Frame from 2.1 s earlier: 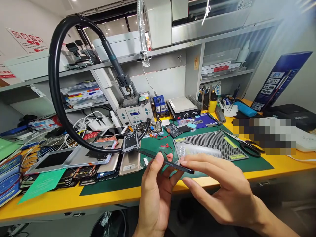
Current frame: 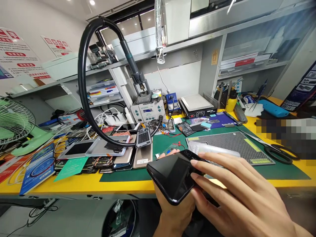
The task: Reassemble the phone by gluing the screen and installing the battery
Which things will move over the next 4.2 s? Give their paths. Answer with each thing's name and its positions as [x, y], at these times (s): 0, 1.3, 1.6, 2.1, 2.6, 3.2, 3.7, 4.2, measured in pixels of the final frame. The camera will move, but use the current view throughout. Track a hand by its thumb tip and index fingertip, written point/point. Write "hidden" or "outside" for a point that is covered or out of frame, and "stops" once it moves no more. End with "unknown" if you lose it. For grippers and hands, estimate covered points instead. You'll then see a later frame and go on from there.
black smartphone with open back: [177, 175] [183, 170] [183, 171] [184, 169] [188, 160] [177, 167] [174, 168] [177, 171]
right hand: [198, 188]/[193, 181] [201, 208]/[191, 201] [197, 197]/[194, 194] [193, 186]/[190, 167] [206, 170]/[193, 161] [207, 184]/[200, 180] [212, 187]/[201, 186] [213, 191]/[196, 185]

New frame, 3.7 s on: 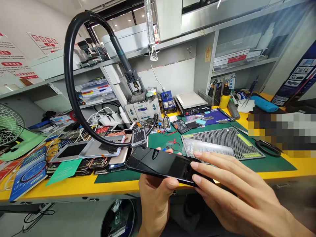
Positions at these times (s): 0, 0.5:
left hand: [175, 176]/[160, 152] [179, 184]/[163, 156]

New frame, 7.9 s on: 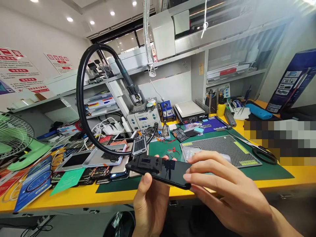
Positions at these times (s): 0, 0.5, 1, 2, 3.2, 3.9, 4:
black smartphone with open back: [160, 170] [161, 168] [161, 171] [170, 164] [172, 183] [167, 187] [168, 187]
left hand: [146, 172]/[152, 158] [152, 169]/[154, 156] [152, 175]/[156, 159] [172, 164]/[167, 151] [155, 185]/[178, 162] [168, 212]/[178, 176] [169, 211]/[178, 176]
right hand: [197, 180]/[188, 184] [201, 176]/[189, 176] [205, 177]/[200, 181] [194, 188]/[186, 154] [192, 178]/[162, 194] [172, 166]/[166, 165] [174, 167]/[168, 168]

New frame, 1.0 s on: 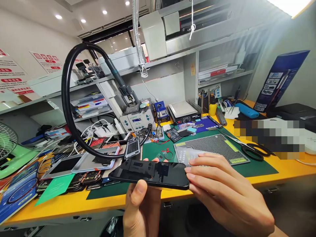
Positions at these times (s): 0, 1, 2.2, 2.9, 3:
black smartphone with open back: [151, 174] [160, 167] [162, 185] [157, 190] [158, 190]
left hand: [141, 179]/[146, 161] [163, 166]/[158, 153] [143, 190]/[169, 164] [157, 217]/[169, 178] [158, 216]/[169, 177]
right hand: [194, 178]/[189, 183] [184, 190]/[177, 155] [182, 179]/[152, 197] [163, 168]/[157, 167] [164, 169]/[159, 170]

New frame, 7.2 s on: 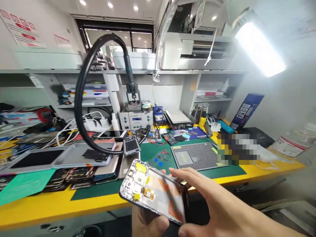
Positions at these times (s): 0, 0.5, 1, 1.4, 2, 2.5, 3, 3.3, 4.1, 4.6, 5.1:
black smartphone with open back: [156, 194] [197, 158] [194, 158] [196, 158] [193, 156] [194, 158] [195, 154] [195, 144] [197, 152] [197, 153] [194, 155]
left hand: [160, 216]/[157, 177] [179, 173]/[174, 158] unknown
right hand: [181, 235]/[167, 171] [213, 169]/[195, 147] [210, 162]/[196, 151] [210, 164]/[198, 153] [202, 157]/[200, 160] [198, 153]/[198, 158] [199, 150]/[189, 144] [202, 144]/[196, 142] [201, 153]/[197, 149] [193, 144]/[189, 139] [191, 145]/[187, 143]

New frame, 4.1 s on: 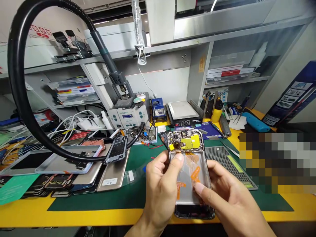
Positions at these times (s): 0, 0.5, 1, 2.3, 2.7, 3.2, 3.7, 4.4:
black smartphone with open back: [190, 174] [188, 180] [183, 181] [181, 182] [180, 184] [180, 185] [180, 186] [179, 188]
left hand: [181, 153]/[182, 167] [182, 163]/[190, 169] [179, 167]/[185, 179] [175, 173]/[181, 188] [174, 175]/[180, 187] [175, 174]/[178, 190] [173, 174]/[179, 189] [170, 172]/[175, 190]
right hand: [195, 180]/[192, 167] [183, 162]/[181, 150] [179, 164]/[177, 156] [177, 166]/[174, 158] [175, 168]/[173, 159] [175, 167]/[172, 163] [174, 167]/[173, 164] [172, 169]/[172, 166]

